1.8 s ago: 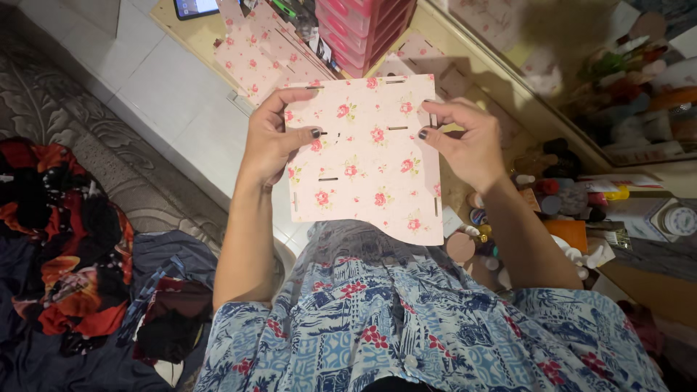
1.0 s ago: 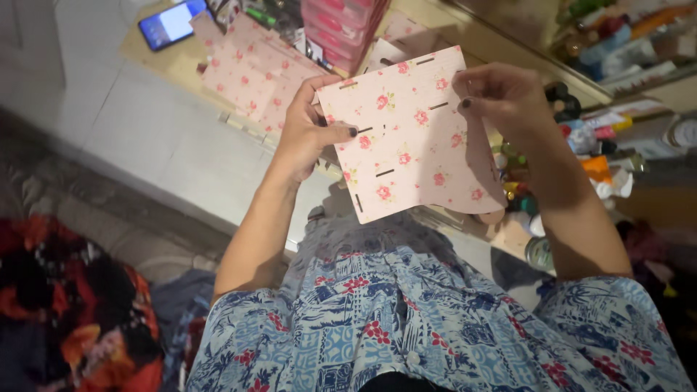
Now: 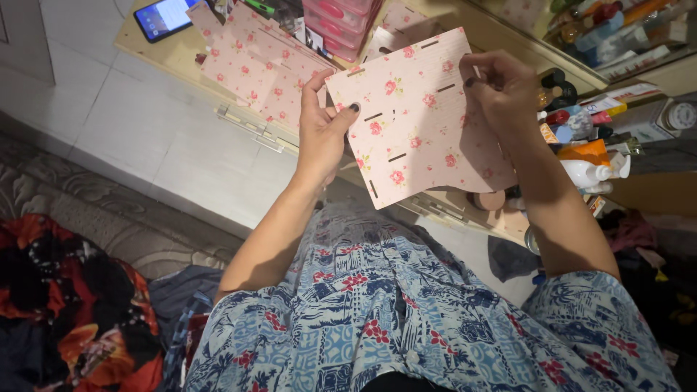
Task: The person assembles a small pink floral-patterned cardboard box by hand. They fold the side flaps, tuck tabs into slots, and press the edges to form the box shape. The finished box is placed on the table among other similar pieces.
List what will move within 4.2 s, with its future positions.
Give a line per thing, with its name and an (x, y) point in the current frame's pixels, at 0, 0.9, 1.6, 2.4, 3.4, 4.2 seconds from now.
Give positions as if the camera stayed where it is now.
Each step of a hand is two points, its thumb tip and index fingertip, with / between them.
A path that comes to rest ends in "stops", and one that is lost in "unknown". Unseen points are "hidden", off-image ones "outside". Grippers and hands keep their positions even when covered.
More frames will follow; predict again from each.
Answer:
pink floral slotted box panel assembly: (415, 122) (400, 117) (400, 123) (396, 126) (380, 90) (394, 38)
left hand: (355, 109)/(331, 69) (348, 107)/(332, 73) (344, 106)/(331, 66) (341, 104)/(326, 71) (343, 66)/(386, 42) (364, 42)/outside
right hand: (469, 84)/(465, 63) (457, 82)/(453, 61) (450, 89)/(455, 61) (453, 93)/(457, 82) (456, 78)/(467, 46) (460, 21)/outside

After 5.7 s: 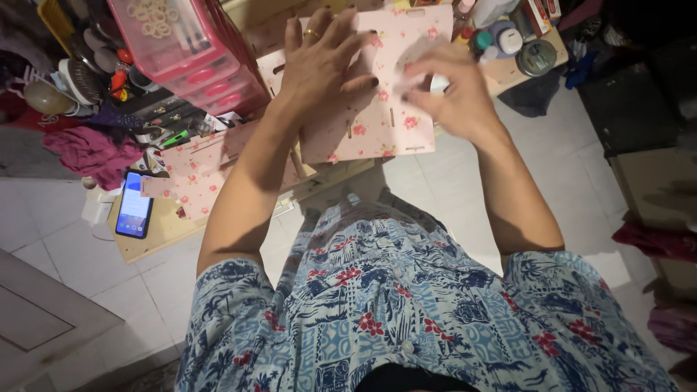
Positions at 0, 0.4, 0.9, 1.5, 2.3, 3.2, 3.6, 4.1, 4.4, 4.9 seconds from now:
pink floral slotted box panel assembly: (372, 85) (369, 84) (362, 90) (355, 84) (379, 75) (375, 78) (369, 79) (372, 77) (369, 75) (375, 81)
left hand: (370, 84)/(368, 37) (374, 97)/(360, 37) (373, 99)/(360, 35) (350, 104)/(351, 30) (335, 55)/outside (329, 49)/outside (321, 43)/outside (322, 39)/(331, 10) (322, 27)/(322, 12) (325, 33)/(332, 12)
right hand: (407, 98)/(409, 76) (395, 151)/(422, 91) (388, 151)/(405, 120) (418, 133)/(421, 115) unknown

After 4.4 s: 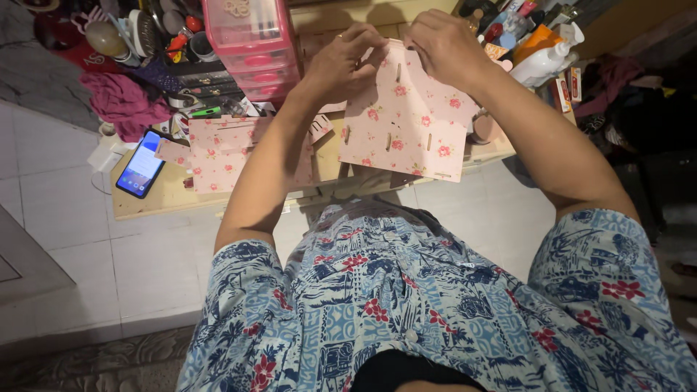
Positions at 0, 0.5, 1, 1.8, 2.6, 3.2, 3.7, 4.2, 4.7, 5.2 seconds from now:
pink floral slotted box panel assembly: (414, 109) (416, 116) (409, 123) (406, 124) (414, 120) (412, 123) (412, 125) (410, 125) (419, 152) (419, 152)
left hand: (378, 59)/(381, 45) (379, 65)/(390, 47) (253, 16)/(247, 11) (339, 50)/(340, 46) (363, 67)/(364, 62) (363, 73)/(365, 65) (257, 6)/(249, 6) outside/(254, 11) (351, 142)/(351, 137) (353, 154)/(354, 145)
right hand: (413, 44)/(413, 42) (417, 31)/(413, 27) (405, 47)/(400, 45) (385, 52)/(383, 39) (376, 61)/(377, 55) (377, 55)/(383, 47) (382, 57)/(377, 50) (379, 51)/(375, 47) (363, 141)/(359, 132) (367, 151)/(369, 146)

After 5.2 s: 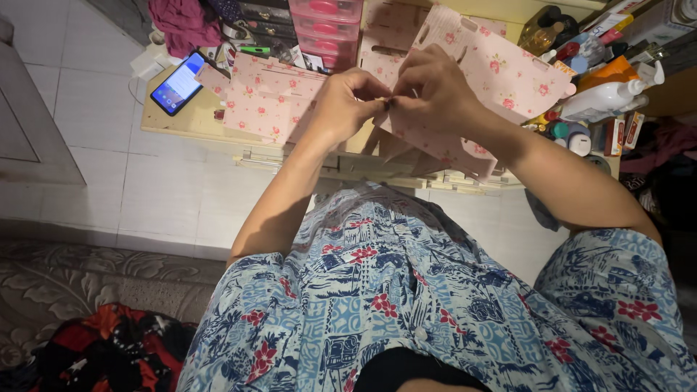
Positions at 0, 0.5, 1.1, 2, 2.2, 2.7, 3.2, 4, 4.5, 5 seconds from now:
left hand: (383, 104)/(386, 95) (388, 110)/(386, 95) (389, 114)/(390, 101) outside outside (439, 6)/outside (436, 44)/(447, 10) (429, 28)/outside unknown
right hand: (398, 103)/(402, 98) (403, 95)/(407, 92) (404, 96)/(402, 91) (454, 27)/(445, 20) (450, 0)/outside (461, 16)/(467, 11) (450, 31)/(451, 23) (457, 20)/(456, 10) (473, 6)/outside (451, 4)/outside

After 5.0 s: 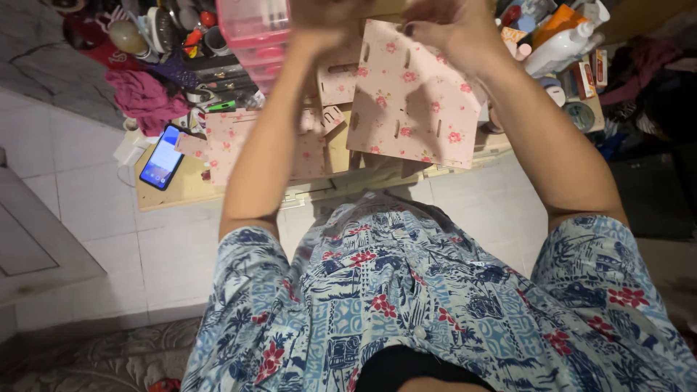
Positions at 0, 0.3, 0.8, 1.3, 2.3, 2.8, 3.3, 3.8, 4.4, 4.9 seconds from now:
right hand: (415, 30)/(415, 18) (424, 55)/(425, 46) (436, 121)/(434, 115) (432, 120)/(432, 113) (445, 96)/(436, 89) (455, 69)/(446, 63) (441, 40)/(434, 32) (465, 121)/(460, 116) (459, 131)/(457, 128) (459, 130)/(456, 126)

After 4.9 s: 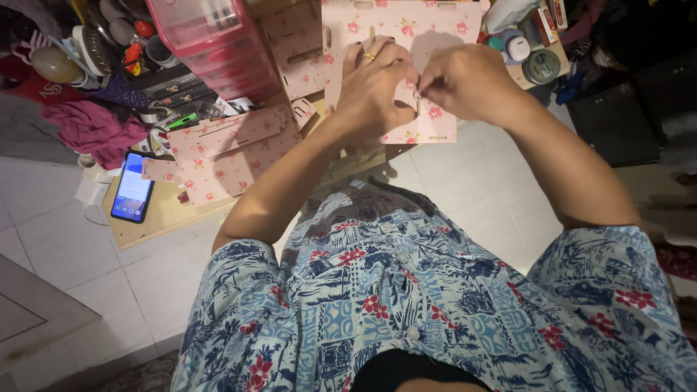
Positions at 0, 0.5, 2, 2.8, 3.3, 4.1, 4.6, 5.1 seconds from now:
left hand: (408, 113)/(409, 88) (413, 115)/(411, 89) (407, 112)/(409, 78) (398, 90)/(401, 65) unknown
right hand: (428, 94)/(424, 90) (430, 108)/(426, 103) (424, 96)/(415, 91) (423, 90)/(421, 81) (442, 39)/(435, 35) outside outside (447, 15)/(457, 8)

